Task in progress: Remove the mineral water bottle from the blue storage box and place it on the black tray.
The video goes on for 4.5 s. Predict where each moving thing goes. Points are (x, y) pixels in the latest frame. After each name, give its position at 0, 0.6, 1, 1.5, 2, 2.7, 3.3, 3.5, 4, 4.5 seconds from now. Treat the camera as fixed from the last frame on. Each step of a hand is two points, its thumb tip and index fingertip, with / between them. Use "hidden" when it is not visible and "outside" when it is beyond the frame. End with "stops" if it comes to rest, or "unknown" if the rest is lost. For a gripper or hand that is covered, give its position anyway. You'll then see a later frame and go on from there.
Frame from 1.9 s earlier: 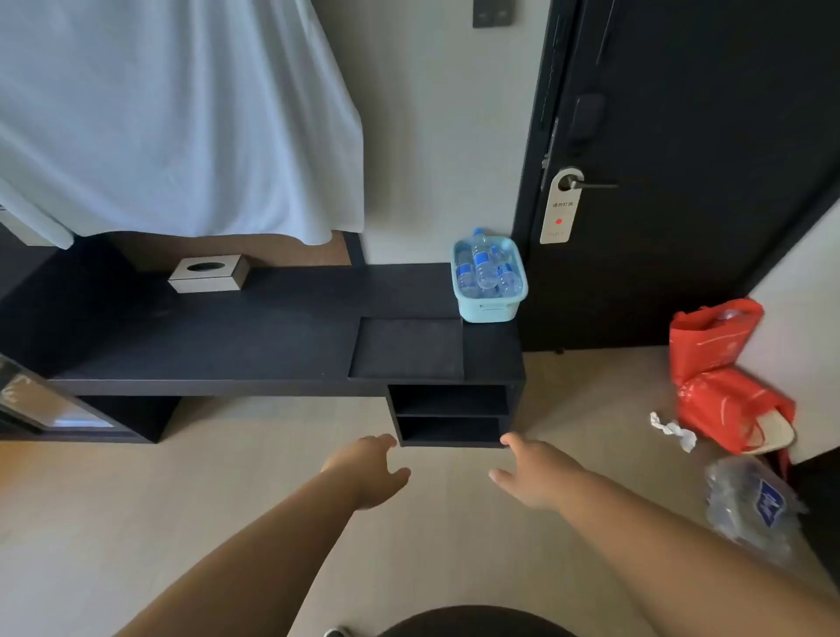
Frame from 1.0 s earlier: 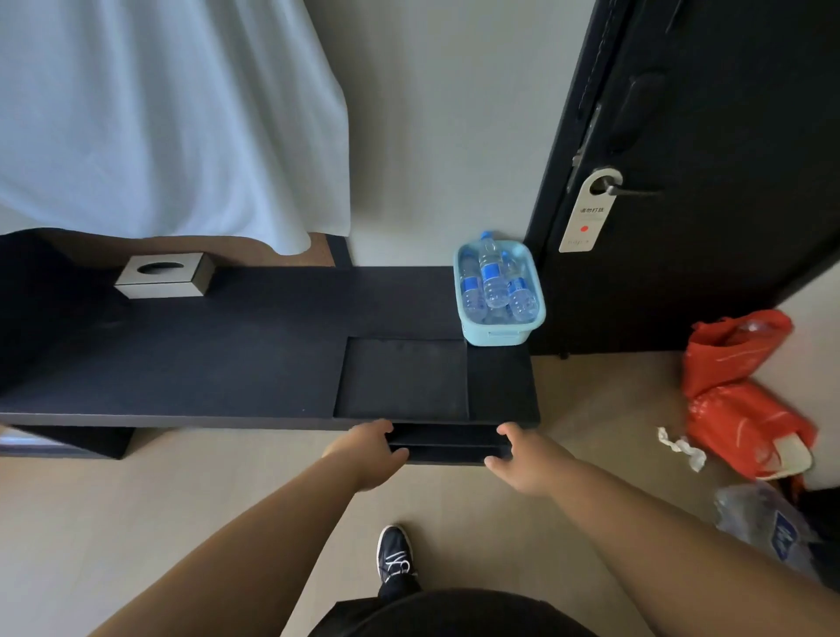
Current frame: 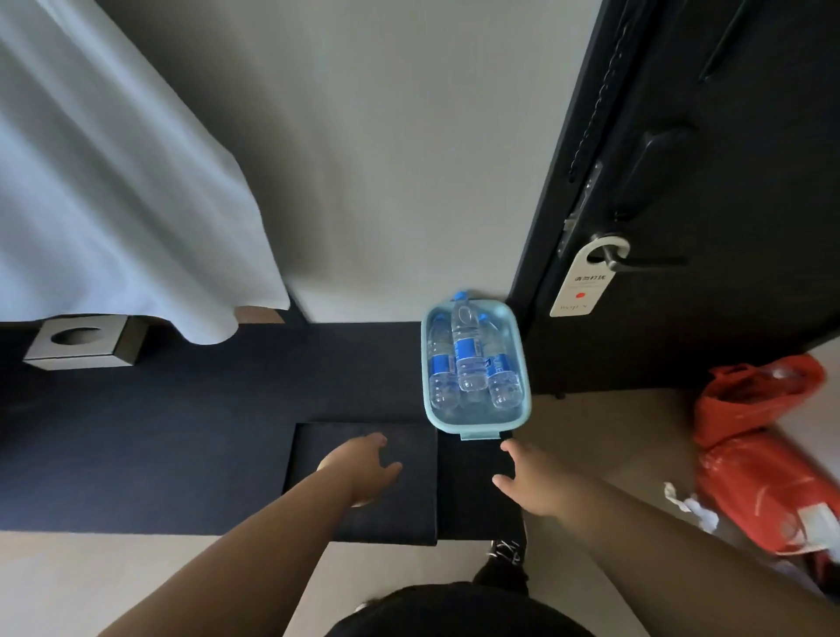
water bottle with blue cap and label: (467, 344) (467, 344) (467, 344) (467, 344) (472, 342) (468, 346) (452, 362) (445, 369) (419, 389) (348, 446)
water bottle with blue cap and label: (499, 364) (499, 364) (499, 364) (499, 364) (499, 364) (488, 372) (485, 378) (485, 371) (460, 393) (417, 436)
left hand: (399, 462)/(381, 439) (462, 409)/(443, 398) (467, 383)/(450, 375) (474, 349)/(462, 352) (486, 337)/(460, 336) (481, 340)/(460, 342) (467, 357)/(440, 352) (463, 364)/(436, 363) (437, 380)/(412, 380) (363, 439)/(341, 437)
right hand: (494, 470)/(504, 438) (526, 388)/(530, 370) (509, 378)/(517, 362) (492, 353)/(504, 342) (489, 366)/(507, 333) (488, 364)/(493, 355) (463, 372)/(491, 365) (469, 368)/(490, 359) (447, 387)/(466, 379) (402, 430)/(419, 428)

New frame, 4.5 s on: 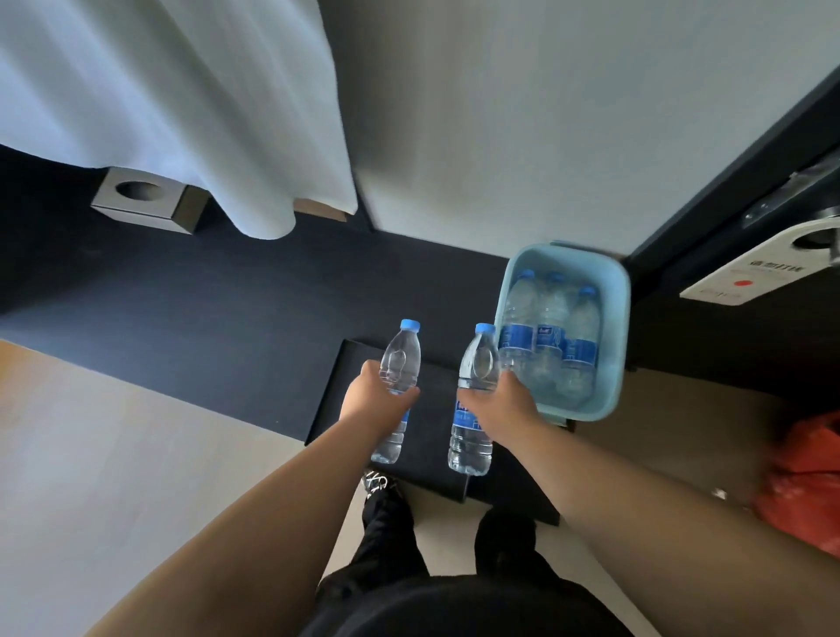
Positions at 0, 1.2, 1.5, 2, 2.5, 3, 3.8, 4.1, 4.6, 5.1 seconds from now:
water bottle with blue cap and label: (396, 391) (341, 385) (343, 386) (354, 384) stops
water bottle with blue cap and label: (475, 399) (386, 402) (378, 400) stops
water bottle with blue cap and label: (518, 330) (518, 330) (518, 330) (518, 330) (518, 330) (518, 330) (538, 317) (538, 315) (536, 316) (540, 329)
left hand: (415, 389)/(391, 378) (357, 388)/(329, 373) (357, 387)/(331, 375) (343, 372)/(343, 355) (432, 355)/(423, 336) (532, 355)/(520, 342) (563, 340)/(513, 320) (560, 337)/(516, 321) (554, 338)/(513, 322) (554, 344)/(519, 340)
right hand: (461, 392)/(479, 391) (365, 391)/(396, 390) (358, 388)/(392, 389) (384, 388)/(411, 373) (499, 363)/(523, 354) (570, 361)/(588, 353) (568, 340)/(589, 341) (570, 339)/(589, 339) (555, 334)/(590, 337) (555, 338)/(589, 343)

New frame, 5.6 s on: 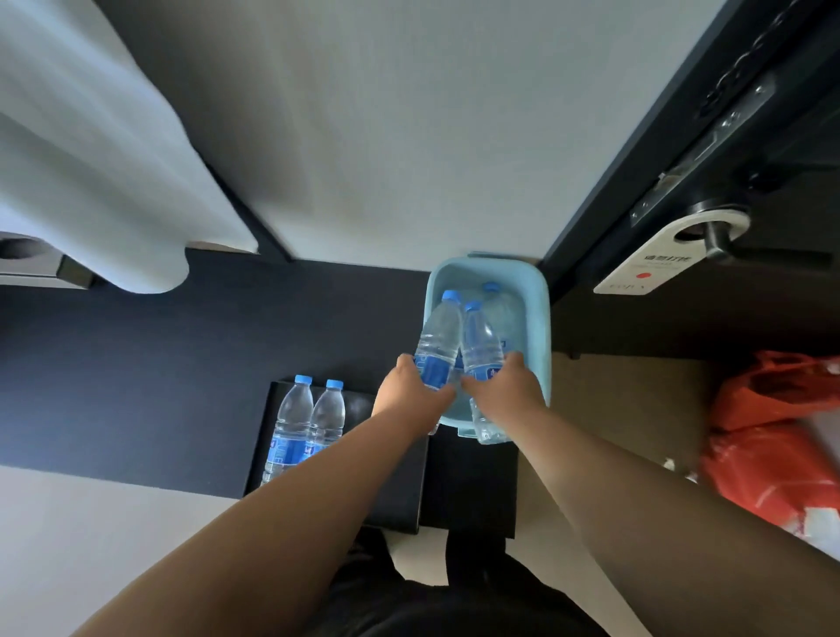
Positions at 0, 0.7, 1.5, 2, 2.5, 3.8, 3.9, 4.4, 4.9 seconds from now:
water bottle with blue cap and label: (434, 363) (346, 435) (355, 440) (341, 443) stops
water bottle with blue cap and label: (484, 373) (390, 431) (388, 448) (373, 449) stops
left hand: (457, 379)/(423, 376) (354, 454)/(327, 441) (360, 457)/(335, 446) (341, 454)/(322, 436) (354, 422)/(344, 420) (480, 352)/(446, 351) (477, 348)/(447, 351) (468, 343)/(450, 359) (468, 333)/(453, 355)
right hand: (455, 374)/(494, 367) (363, 433)/(401, 420) (367, 448)/(398, 441) (364, 452)/(391, 437) (383, 429)/(404, 412) (487, 352)/(510, 350) (486, 350)/(507, 351) (487, 343)/(503, 356) (491, 338)/(499, 361)

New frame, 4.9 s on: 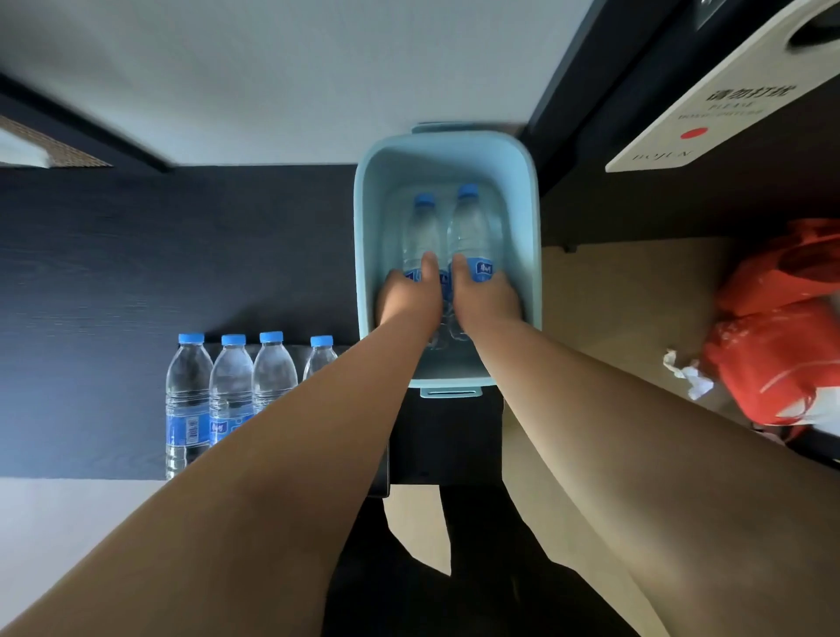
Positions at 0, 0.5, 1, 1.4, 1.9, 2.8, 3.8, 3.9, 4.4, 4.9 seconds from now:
light blue storage box: (448, 259) (448, 259) (448, 259) (448, 259) (448, 259) (448, 259) (448, 259) (448, 259) (448, 259) (459, 277)
water bottle with blue cap and label: (424, 272) (421, 272) (415, 288) (346, 331) (257, 393) (289, 433) stops
water bottle with blue cap and label: (470, 264) (474, 267) (472, 274) (419, 308) (307, 390) (354, 421) (359, 413) (357, 416) (366, 418) (366, 418)
left hand: (426, 252)/(411, 282) (435, 251)/(416, 284) (428, 271)/(398, 297) (361, 307)/(343, 342) (262, 384)/(238, 380) (302, 426)/(265, 421) (308, 424)/(255, 414) (307, 434)/(253, 413) (289, 447)/(256, 384) (288, 456)/(264, 392)
right hand: (458, 256)/(472, 283) (454, 259)/(480, 288) (449, 274)/(472, 300) (393, 308)/(424, 328) (276, 393)/(313, 411) (333, 429)/(359, 442) (346, 431)/(380, 435) (358, 426)/(386, 427) (410, 418)/(436, 406) (455, 396)/(458, 391)

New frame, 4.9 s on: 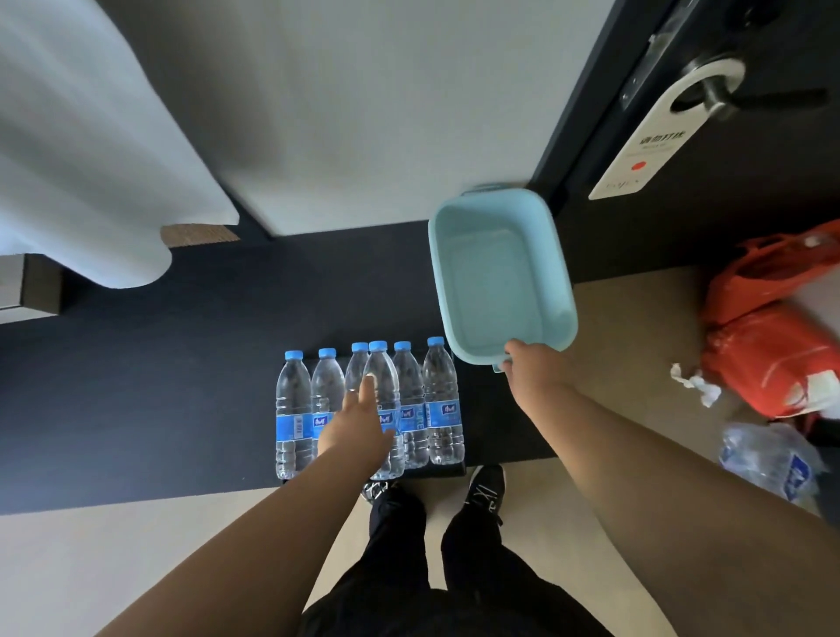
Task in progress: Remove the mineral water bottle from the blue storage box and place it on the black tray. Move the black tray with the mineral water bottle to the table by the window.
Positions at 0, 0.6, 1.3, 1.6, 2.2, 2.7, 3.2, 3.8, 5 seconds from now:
black tray: (370, 415) (370, 415) (370, 415) (370, 415) (370, 415) (367, 415) (361, 418) (313, 418) (111, 618)
light blue storage box: (503, 277) (500, 272) (459, 288) stops
water bottle with blue cap and label: (294, 416) (294, 416) (294, 416) (294, 416) (294, 416) (291, 411) (283, 417) (208, 424) outside
water bottle with blue cap and label: (329, 414) (329, 414) (329, 414) (329, 414) (329, 414) (327, 409) (319, 414) (258, 416) outside
water bottle with blue cap and label: (361, 407) (361, 407) (361, 407) (361, 407) (361, 407) (360, 404) (353, 408) (302, 404) (73, 616)
water bottle with blue cap and label: (409, 406) (409, 406) (409, 406) (409, 406) (409, 406) (408, 403) (401, 406) (362, 398) (122, 565)
water bottle with blue cap and label: (383, 410) (383, 410) (383, 410) (383, 410) (383, 410) (381, 407) (374, 409) (324, 407) (52, 625)
water bottle with blue cap and label: (442, 403) (442, 403) (442, 403) (442, 403) (442, 403) (439, 398) (433, 402) (402, 389) (157, 518)
left hand: (388, 428)/(367, 377) (387, 430)/(365, 375) (366, 454)/(349, 434) (305, 445)/(293, 425) (307, 423)/(286, 428) (314, 399)/(294, 425) (305, 410)/(284, 425) (236, 411)/(217, 423) outside
right hand: (514, 363)/(515, 360) (495, 353)/(509, 349) (451, 425)/(466, 405) (432, 428)/(456, 413) (428, 398)/(460, 410) (423, 390)/(450, 409) (416, 393)/(445, 405) (382, 380)/(412, 386) (135, 491)/(210, 449)

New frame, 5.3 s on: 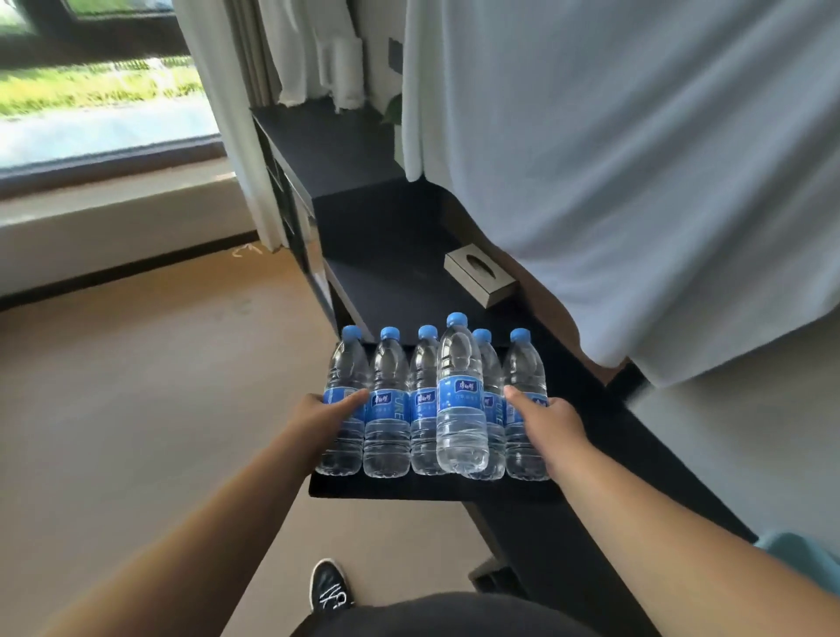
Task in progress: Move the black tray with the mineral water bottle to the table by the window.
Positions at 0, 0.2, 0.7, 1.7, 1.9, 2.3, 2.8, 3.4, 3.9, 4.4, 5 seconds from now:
black tray: (434, 418) (364, 391) (248, 335) (248, 236) (246, 226) (225, 207) (168, 174) (148, 161) (190, 134) (250, 120) (294, 118)
water bottle with blue cap and label: (345, 402) (277, 385) (168, 341) (180, 265) (181, 254) (165, 232) (113, 190) (96, 177) (144, 145) (215, 121) (278, 105)
water bottle with blue cap and label: (387, 403) (320, 382) (208, 334) (213, 249) (212, 238) (194, 218) (141, 180) (122, 168) (167, 138) (233, 119) (287, 110)
water bottle with blue cap and label: (427, 401) (356, 375) (240, 321) (237, 230) (236, 220) (216, 200) (161, 167) (141, 155) (183, 128) (247, 113) (296, 111)
water bottle with blue cap and label: (487, 406) (412, 374) (285, 309) (270, 208) (268, 199) (245, 181) (187, 151) (166, 140) (206, 116) (267, 107) (307, 117)
water bottle with blue cap and label: (461, 394) (385, 364) (259, 303) (251, 206) (250, 196) (227, 178) (170, 146) (149, 135) (192, 110) (255, 99) (299, 104)
water bottle with blue cap and label: (526, 405) (446, 368) (310, 299) (288, 192) (286, 184) (260, 167) (200, 139) (178, 129) (217, 106) (277, 101) (315, 118)
left hand: (372, 395)/(355, 411) (302, 376)/(287, 392) (175, 317)/(173, 345) (186, 238)/(186, 264) (188, 228)/(188, 255) (170, 207)/(170, 233) (115, 167)/(114, 185) (96, 154)/(94, 173) (146, 126)/(143, 141) (219, 104)/(213, 120) (283, 100)/(279, 113)
right hand: (503, 388)/(516, 408) (429, 357)/(446, 377) (311, 298)/(330, 317) (281, 203)/(295, 219) (277, 194)/(291, 211) (254, 175)/(272, 192) (207, 153)/(221, 168) (183, 142)/(197, 160) (220, 118)/(230, 136) (282, 113)/(288, 127) (320, 120)/(320, 135)

